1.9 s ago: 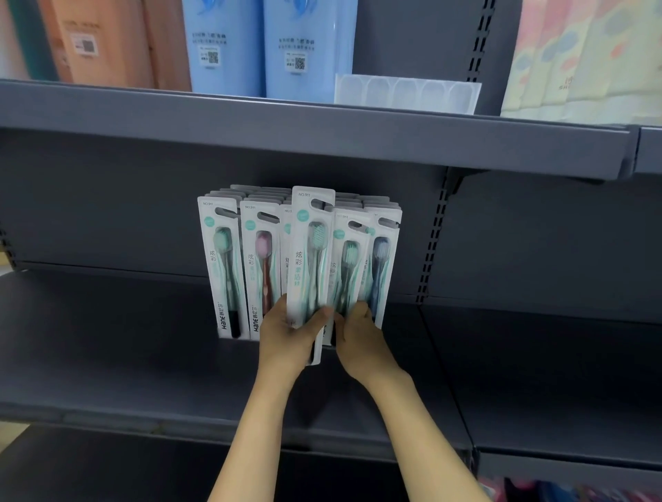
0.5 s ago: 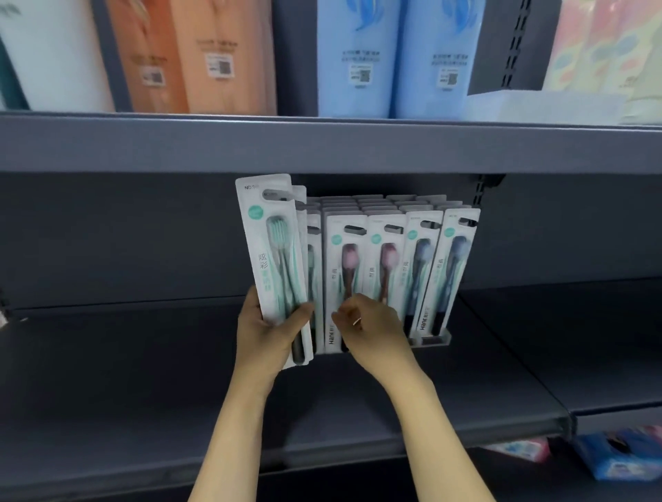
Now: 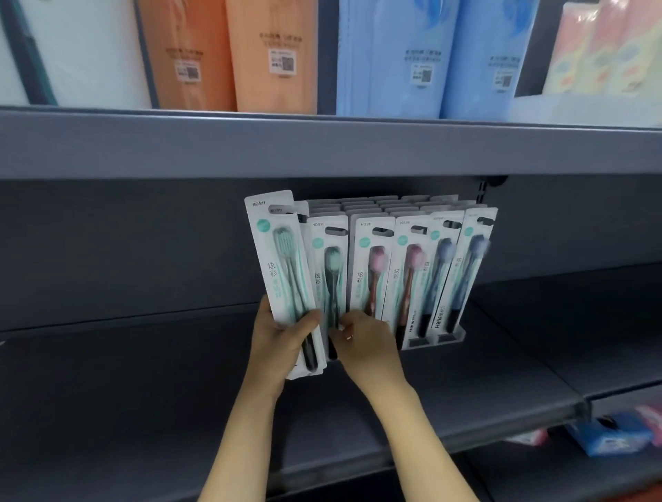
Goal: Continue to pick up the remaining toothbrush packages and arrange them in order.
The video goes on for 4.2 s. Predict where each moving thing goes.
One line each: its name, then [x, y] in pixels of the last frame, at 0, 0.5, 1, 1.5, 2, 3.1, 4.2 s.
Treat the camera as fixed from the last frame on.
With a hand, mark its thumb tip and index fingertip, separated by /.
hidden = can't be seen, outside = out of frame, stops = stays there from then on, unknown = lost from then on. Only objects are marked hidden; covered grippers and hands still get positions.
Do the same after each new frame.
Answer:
green toothbrush package: [287, 284] [283, 281] [270, 283] [262, 275] [236, 281] [224, 292] [226, 277]
green toothbrush package: [309, 282] [304, 270] [292, 272] [285, 265] [255, 270] [245, 281] [247, 267]
green toothbrush package: [331, 286] [330, 284] [321, 289] [315, 281] [291, 284] [261, 278] [261, 263]
blue toothbrush package: hidden hidden hidden [331, 281] [331, 281] [331, 281] [318, 264]
left hand: [317, 315]/[304, 283] [323, 307]/[304, 275] [316, 308]/[294, 277] [312, 300]/[292, 270] [288, 304]/[277, 276] [271, 314]/[264, 285] [271, 298]/[264, 272]
right hand: [334, 322]/[337, 323] [348, 312]/[345, 315] [362, 355]/[352, 367] [361, 360]/[350, 368] [307, 320]/[305, 330] [324, 236]/[336, 205] [313, 194]/[324, 204]

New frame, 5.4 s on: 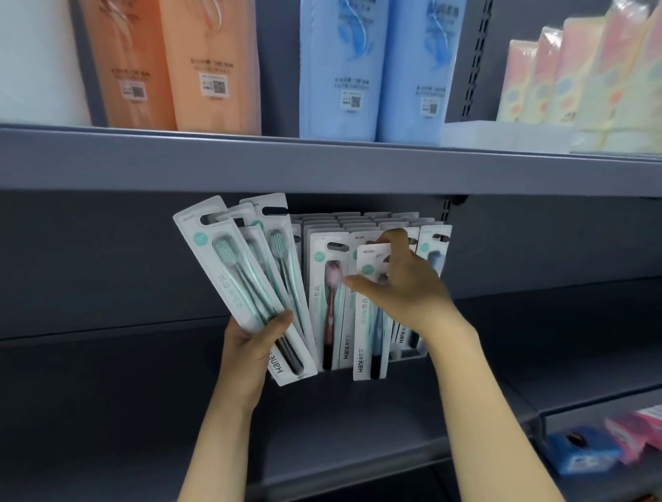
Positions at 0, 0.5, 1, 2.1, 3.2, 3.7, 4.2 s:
green toothbrush package: [246, 291] [249, 293] [246, 302] [231, 299] [212, 295] [195, 293] [206, 291]
green toothbrush package: [269, 282] [272, 284] [268, 291] [256, 288] [237, 286] [220, 284] [231, 281]
green toothbrush package: [286, 276] [288, 278] [284, 285] [273, 283] [253, 280] [236, 279] [246, 277]
blue toothbrush package: [373, 312] [389, 310] [415, 281] [402, 294] [395, 299] stops
left hand: [296, 316]/[282, 286] [301, 319]/[287, 289] [298, 326]/[283, 296] [285, 324]/[269, 296] [260, 317]/[249, 291] [239, 316]/[228, 288] [250, 313]/[240, 285]
right hand: [343, 270]/[374, 240] [369, 292]/[408, 232] [389, 264]/[444, 203] [378, 272]/[434, 216] [374, 228]/[393, 215] [279, 222]/[287, 212] [278, 225]/[288, 224]

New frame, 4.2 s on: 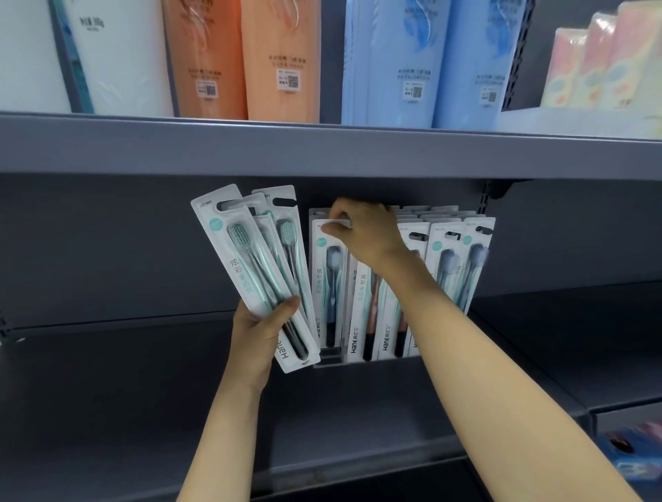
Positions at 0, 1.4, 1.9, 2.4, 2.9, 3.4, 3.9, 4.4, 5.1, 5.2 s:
green toothbrush package: [257, 278] [271, 289] [294, 287] [300, 287] [299, 287] [292, 286] [286, 294] [261, 295] [253, 286] [250, 286]
green toothbrush package: [279, 270] [293, 279] [312, 278] [320, 277] [319, 277] [312, 277] [305, 283] [280, 284] [272, 277] [270, 277]
green toothbrush package: [293, 266] [311, 276] [330, 276] [338, 275] [335, 275] [328, 275] [320, 280] [295, 281] [291, 274] [288, 274]
blue toothbrush package: [330, 283] [352, 298] [476, 275] [477, 283] [476, 282] [470, 287] stops
blue toothbrush package: hidden hidden hidden hidden hidden hidden [338, 270] [330, 276] [328, 261] [314, 248]
left hand: [297, 300]/[287, 274] [314, 316]/[309, 287] [337, 315]/[328, 288] [345, 314]/[335, 286] [348, 315]/[334, 286] [341, 312]/[326, 285] [335, 318]/[318, 290] [303, 316]/[294, 290] [293, 310]/[286, 283] [291, 309]/[283, 282]
right hand: [322, 217]/[331, 216] [339, 266]/[349, 260] [477, 239]/[486, 237] [480, 249]/[483, 253] [477, 252]/[480, 259] [469, 259]/[476, 260] [488, 230]/[516, 219] [332, 215]/[324, 206] [325, 200]/[335, 207] [327, 190]/[335, 202]

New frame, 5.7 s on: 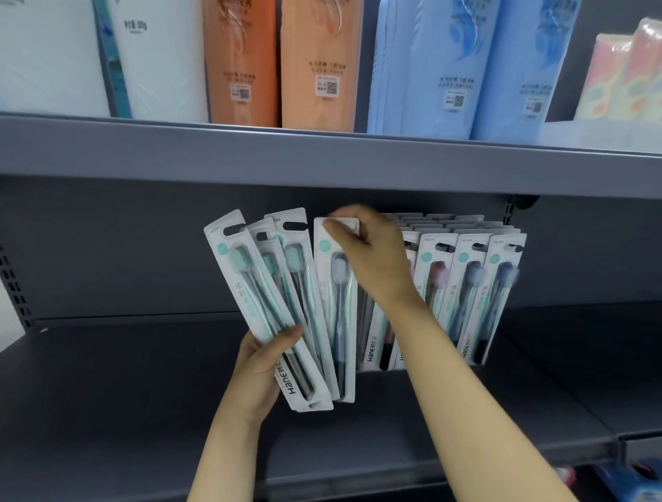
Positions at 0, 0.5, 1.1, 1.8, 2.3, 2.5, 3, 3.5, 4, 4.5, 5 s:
green toothbrush package: [267, 311] [264, 320] [274, 327] [267, 319] [263, 309] [260, 297] [220, 297] [218, 299] [228, 293] [230, 295] [235, 297]
green toothbrush package: [286, 302] [282, 312] [297, 332] [292, 317] [292, 308] [292, 302] [255, 297] [252, 298] [262, 294] [264, 296] [267, 297]
green toothbrush package: [306, 298] [302, 311] [320, 331] [315, 320] [312, 309] [321, 284] [340, 272] stops
blue toothbrush package: [337, 308] [370, 322] [364, 336] hidden hidden hidden [276, 293] [274, 296] [284, 293] [286, 295] [289, 295]
left hand: [308, 331]/[306, 303] [310, 350]/[306, 314] [307, 367]/[314, 331] [305, 334]/[304, 315] [301, 327]/[298, 307] [301, 319]/[297, 304] [267, 314]/[266, 301] [264, 314]/[261, 299] [272, 310]/[271, 296] [275, 311]/[273, 296] [280, 313]/[278, 298]
right hand: [327, 221]/[324, 220] [402, 241]/[394, 254] [360, 230]/[393, 243] [346, 211]/[342, 229] [317, 257]/[331, 289] [331, 251]/[341, 280] [349, 243]/[357, 257] [344, 248]/[352, 267] [355, 251]/[362, 267] [347, 249]/[359, 263] [356, 266]/[356, 263]

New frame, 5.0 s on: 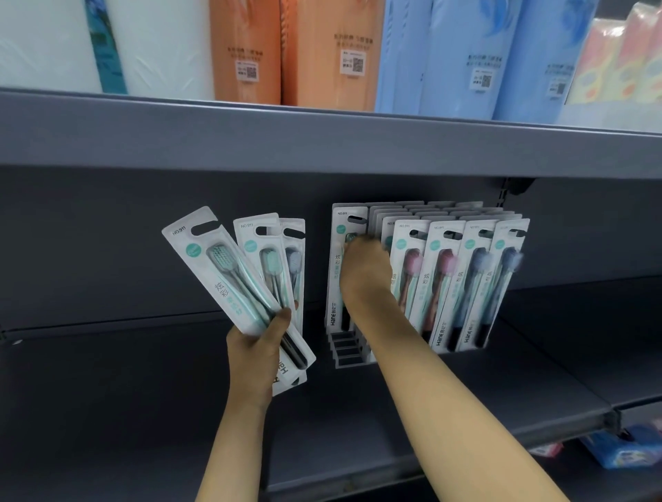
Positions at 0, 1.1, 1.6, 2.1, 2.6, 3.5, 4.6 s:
green toothbrush package: [240, 296] [228, 294] [233, 297] [232, 296] [253, 299] [232, 299] [249, 292]
green toothbrush package: [274, 294] [263, 292] [265, 296] [264, 292] [288, 301] [349, 259] [352, 273]
blue toothbrush package: [295, 291] [285, 290] [288, 293] [289, 292] [307, 301] [266, 293] [287, 289]
right hand: [362, 257]/[360, 254] [356, 240]/[357, 248] [352, 244]/[353, 250] [352, 250]/[355, 244] [282, 249]/[304, 261] [355, 220]/[368, 221] [355, 237]/[367, 244]

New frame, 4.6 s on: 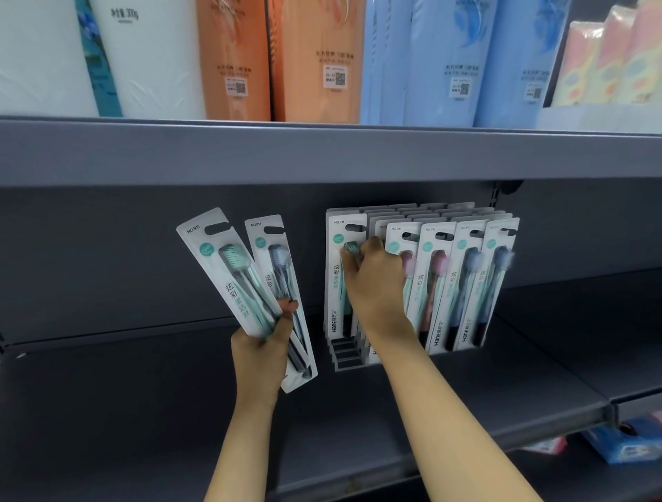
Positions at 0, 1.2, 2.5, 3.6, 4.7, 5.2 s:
green toothbrush package: [246, 299] [266, 298] [352, 282] [349, 287] [348, 288] [359, 285]
blue toothbrush package: [283, 295] [303, 318] [266, 313] [257, 295] [268, 292] [328, 294]
left hand: [291, 308]/[289, 299] [299, 330]/[295, 350] [274, 327]/[261, 297] [280, 313]/[291, 309] [287, 313]/[299, 306] [349, 307]/[357, 303]
right hand: [349, 242]/[361, 248] [254, 251]/[277, 252] [361, 251]/[370, 258] [360, 255]/[365, 254] [340, 240]/[353, 207] [379, 244]/[377, 219]

